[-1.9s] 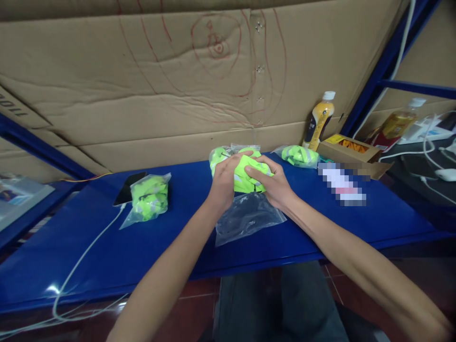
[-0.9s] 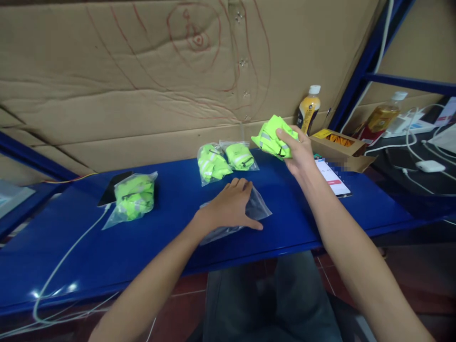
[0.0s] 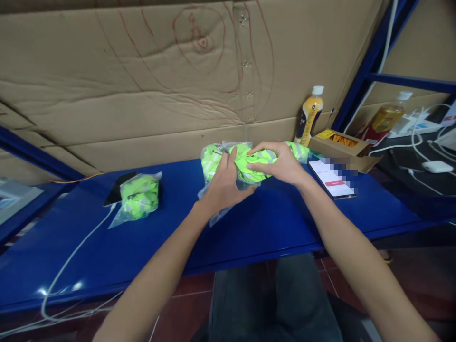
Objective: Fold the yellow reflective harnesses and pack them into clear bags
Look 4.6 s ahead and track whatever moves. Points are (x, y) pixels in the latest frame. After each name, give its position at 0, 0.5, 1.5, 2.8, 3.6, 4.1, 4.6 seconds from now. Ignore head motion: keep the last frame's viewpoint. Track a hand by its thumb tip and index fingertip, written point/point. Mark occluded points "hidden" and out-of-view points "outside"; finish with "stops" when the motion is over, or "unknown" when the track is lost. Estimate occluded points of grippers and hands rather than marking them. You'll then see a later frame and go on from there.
yellow reflective harness: (255, 162) (250, 168) (254, 170) (254, 175) (247, 169) (248, 174) (247, 177)
clear zip bag: (232, 186) (226, 182) (226, 180) (218, 182) (210, 179) (214, 178) (219, 180)
left hand: (255, 187)/(241, 150) (252, 184)/(233, 157) (256, 190)/(242, 163) (252, 184)/(245, 167) (246, 179)/(238, 160) (257, 186)/(247, 156) (245, 186)/(244, 171)
right hand: (246, 167)/(249, 157) (242, 169)/(245, 158) (246, 174)/(251, 161) (245, 179)/(250, 165) (245, 176)/(247, 167) (240, 178)/(245, 173) (239, 176)/(247, 175)

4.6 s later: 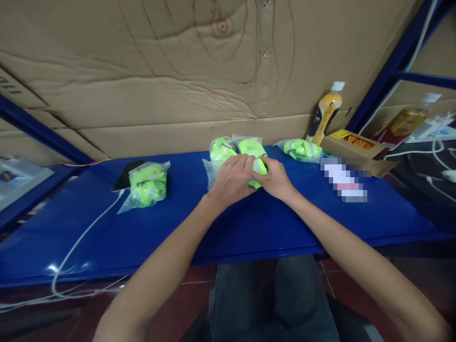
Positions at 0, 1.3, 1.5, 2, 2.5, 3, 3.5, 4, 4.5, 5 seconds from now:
yellow reflective harness: (256, 172) (247, 171) (244, 178) (255, 175) (256, 176) (251, 180) (248, 178) (242, 177) stops
clear zip bag: (229, 173) (243, 172) (244, 176) (255, 173) (257, 174) (251, 178) (248, 175) (242, 174) (242, 176) (242, 178)
left hand: (254, 182)/(254, 166) (261, 189)/(250, 157) (254, 188)/(240, 178) (267, 172)/(260, 164) (266, 179)/(263, 165) (252, 155)/(249, 160) (242, 146)/(243, 150) (234, 143)/(234, 150) (234, 144)/(231, 151) (237, 145)/(235, 155)
right hand: (249, 171)/(257, 171) (248, 178)/(253, 171) (253, 170)/(260, 161) (255, 147)/(261, 159) (264, 146)/(267, 153) (261, 150)/(264, 155) (266, 151)/(266, 152) (261, 152)/(265, 153) (260, 150)/(264, 153) (260, 153)/(263, 155)

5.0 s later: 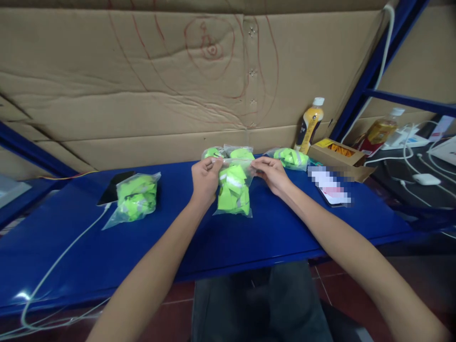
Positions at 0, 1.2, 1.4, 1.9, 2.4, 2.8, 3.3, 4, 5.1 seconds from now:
yellow reflective harness: (234, 190) (239, 193) (236, 190) (238, 180) (238, 180) (239, 177) (239, 177) (240, 189) (243, 191)
clear zip bag: (234, 188) (239, 190) (236, 187) (235, 174) (236, 175) (237, 172) (238, 172) (240, 183) (243, 188)
left hand: (228, 157)/(227, 166) (247, 166)/(243, 168) (240, 164)/(233, 164) (235, 157)/(231, 160) (242, 165)/(234, 161) (239, 162)/(232, 162) (241, 164)/(235, 162) (249, 170)/(245, 168) (234, 158)/(235, 164)
right hand: (250, 163)/(253, 165) (246, 163)/(249, 166) (240, 167)/(243, 171) (228, 186)/(235, 177) (228, 192)/(232, 177) (228, 191)/(233, 176) (228, 192)/(233, 177) (253, 159)/(256, 164) (245, 162)/(248, 165)

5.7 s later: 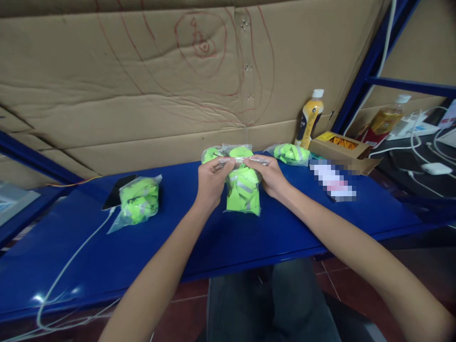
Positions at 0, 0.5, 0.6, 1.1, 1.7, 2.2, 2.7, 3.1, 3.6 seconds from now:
yellow reflective harness: (243, 191) (243, 191) (243, 190) (242, 191) (243, 187) (245, 184) (247, 173) (197, 152) (190, 162)
clear zip bag: (243, 187) (243, 187) (243, 187) (242, 188) (243, 183) (244, 178) (246, 169) (192, 148) (189, 162)
left hand: (238, 160)/(237, 162) (234, 160)/(232, 164) (234, 158)/(233, 164) (244, 166)/(241, 166) (250, 171)/(249, 164) (246, 163)/(246, 160) (255, 180)/(248, 176) (199, 148)/(199, 153) (204, 163)/(191, 157)
right hand: (242, 160)/(247, 161) (242, 161)/(246, 161) (243, 160)/(246, 161) (244, 159)/(247, 160) (246, 157)/(247, 160) (243, 160)/(242, 168) (249, 152)/(248, 161) (251, 157)/(251, 159) (256, 161)/(261, 145)

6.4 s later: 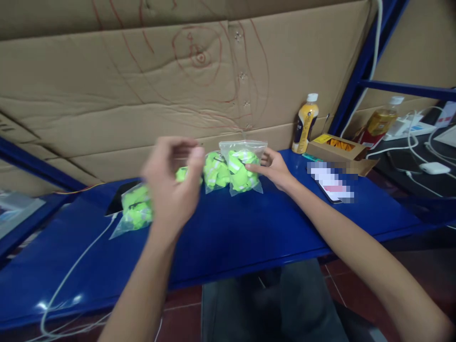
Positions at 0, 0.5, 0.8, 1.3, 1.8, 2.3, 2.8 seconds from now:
bagged yellow harness: (242, 168) (231, 173) (231, 179) (229, 182) (230, 183) (233, 178) (235, 165)
left hand: (208, 154)/(201, 146) (232, 169)/(232, 167) (233, 169)/(227, 175) (237, 181)/(235, 191) (231, 178)/(231, 185) (237, 174)/(238, 178) (218, 158)/(218, 164)
right hand: (244, 171)/(249, 153) (246, 162)/(249, 167) (238, 187)/(249, 183) (238, 185)/(241, 183) (239, 175)/(247, 178) (241, 171)/(246, 170) (256, 160)/(252, 155)

